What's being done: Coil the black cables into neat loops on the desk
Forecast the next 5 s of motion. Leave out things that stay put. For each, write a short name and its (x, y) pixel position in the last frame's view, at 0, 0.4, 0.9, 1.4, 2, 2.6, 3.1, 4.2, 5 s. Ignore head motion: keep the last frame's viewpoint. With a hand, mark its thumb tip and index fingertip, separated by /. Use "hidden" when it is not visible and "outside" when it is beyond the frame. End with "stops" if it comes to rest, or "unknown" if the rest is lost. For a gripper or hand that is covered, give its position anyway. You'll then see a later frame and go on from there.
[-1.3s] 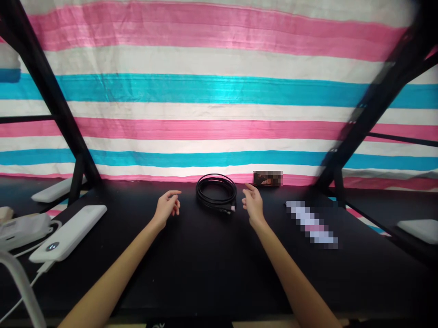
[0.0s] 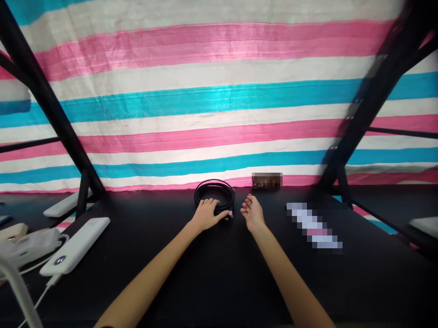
black cable coil: (215, 199) (206, 203) (203, 207) (203, 207) (202, 207) (172, 210) (143, 206) (139, 205) (138, 203)
black cable: (215, 195) (206, 200) (203, 204) (203, 204) (202, 203) (172, 206) (143, 203) (140, 203) (139, 197)
black cable: (215, 197) (206, 201) (203, 205) (203, 205) (202, 205) (172, 208) (143, 204) (140, 204) (139, 200)
left hand: (228, 213)/(221, 205) (218, 218)/(210, 217) (181, 201)/(182, 202) (170, 203)/(172, 202) (199, 222)/(198, 210) (174, 230)/(169, 221) (156, 211)/(155, 207) (165, 206)/(156, 200) (152, 192)/(147, 190)
right hand: (247, 196)/(249, 195) (243, 197)/(245, 196) (240, 199)/(242, 198) (242, 199)/(244, 198) (239, 199)/(239, 197) (238, 199)/(238, 198) (229, 202)/(229, 201) stops

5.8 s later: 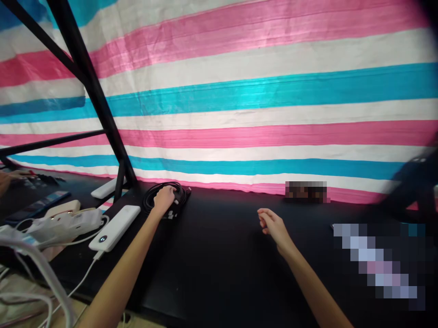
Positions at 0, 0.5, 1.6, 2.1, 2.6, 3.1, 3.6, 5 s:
black cable: (165, 197) (164, 194) (169, 195) (167, 195) (169, 189) (170, 195) (169, 196) (156, 184)
black cable: (165, 198) (164, 196) (168, 197) (166, 197) (169, 193) (170, 197) (169, 198) (155, 188)
left hand: (175, 188)/(176, 191) (182, 198)/(178, 200) (162, 194)/(155, 190) (154, 190)/(149, 187) (149, 179)/(149, 177) (182, 205)/(179, 205) (177, 208)/(179, 207) (138, 270)/(149, 280)
right hand: (259, 214)/(258, 212) (258, 215)/(256, 213) (258, 213)/(254, 212) (258, 214)/(253, 212) (258, 214)/(253, 213) (254, 216)/(249, 215) (254, 218)/(249, 216) (168, 169)/(167, 167)

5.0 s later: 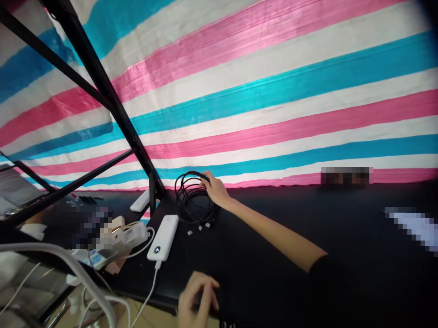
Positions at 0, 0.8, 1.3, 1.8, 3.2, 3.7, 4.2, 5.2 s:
black cable: (194, 195) (338, 221) (425, 293) hidden (368, 285) hidden hidden (356, 322)
black cable: (194, 199) (283, 258) (309, 288) (274, 252) (265, 250) (277, 246) (281, 260) (311, 302)
left hand: (210, 281)/(219, 289) (281, 268)/(271, 258) (294, 295)/(275, 289) (283, 277)/(270, 248) (243, 239)/(244, 225) (261, 236)/(260, 230) (260, 232)/(263, 237) (308, 238)/(300, 254)
right hand: (202, 178)/(200, 176) (406, 199)/(392, 197) outside unknown

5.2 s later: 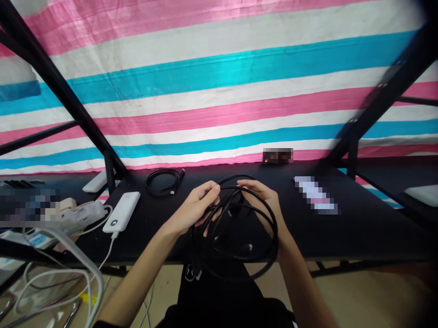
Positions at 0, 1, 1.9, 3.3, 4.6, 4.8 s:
black cable: (243, 232) (233, 196) (261, 198) (236, 194) (222, 176) (216, 178)
black cable: (216, 223) (199, 196) (193, 191) (193, 198) (174, 182) (175, 176)
left hand: (221, 185)/(218, 199) (187, 176)/(188, 179) (141, 174)/(143, 180) (212, 213)/(209, 204) (163, 175)/(164, 174) (179, 163)/(172, 174)
right hand: (242, 189)/(240, 184) (255, 201)/(248, 203) (295, 187)/(285, 187) (221, 211)/(219, 205) (243, 154)/(238, 151) (223, 160)/(210, 145)

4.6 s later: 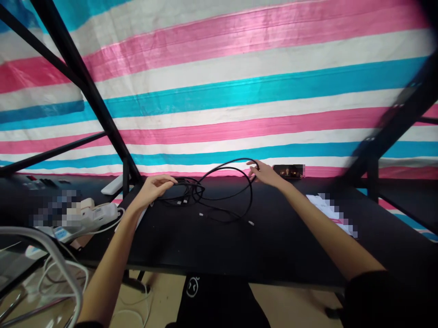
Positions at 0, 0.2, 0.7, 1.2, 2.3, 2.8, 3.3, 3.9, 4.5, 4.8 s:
black cable: (229, 187) (223, 189) (230, 184) (248, 157) (242, 164) (231, 197) (230, 185) (248, 170) (232, 195) (230, 196)
black cable: (183, 190) (185, 184) (185, 166) (178, 152) (190, 183) (188, 192) (186, 197) (196, 192) (185, 194) (186, 190)
left hand: (174, 182)/(175, 181) (189, 172)/(182, 181) (175, 141)/(173, 150) (135, 137)/(138, 150) (178, 164)/(181, 167) (198, 169)/(193, 179) (201, 177)/(206, 176) (191, 172)/(194, 172) (187, 168)/(187, 168) (187, 166)/(188, 165)
right hand: (251, 167)/(246, 163) (230, 172)/(219, 157) (218, 162)/(218, 163) (273, 125)/(268, 136) (273, 143)/(266, 153) (220, 179)/(216, 173) (229, 157)/(226, 163) (277, 145)/(269, 154) (248, 174)/(244, 174) (218, 179)/(219, 169)

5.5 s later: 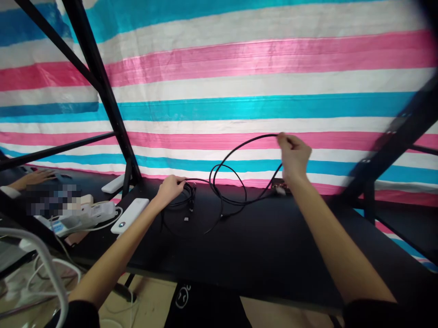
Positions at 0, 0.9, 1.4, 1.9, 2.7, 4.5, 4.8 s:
black cable: (241, 175) (221, 200) (224, 194) (217, 197) (253, 168) (229, 202) (229, 202)
black cable: (192, 204) (179, 182) (174, 174) (170, 191) (159, 202) (166, 214) (177, 213)
left hand: (185, 182)/(187, 180) (170, 164)/(173, 158) (162, 157)/(165, 151) (164, 169)/(166, 167) (152, 180)/(152, 180) (158, 177)/(155, 182) unknown
right hand: (280, 134)/(276, 143) (243, 182)/(241, 178) (193, 199)/(191, 195) (206, 180)/(204, 182) (299, 133)/(286, 141) (190, 212)/(191, 202) (190, 205)/(188, 204)

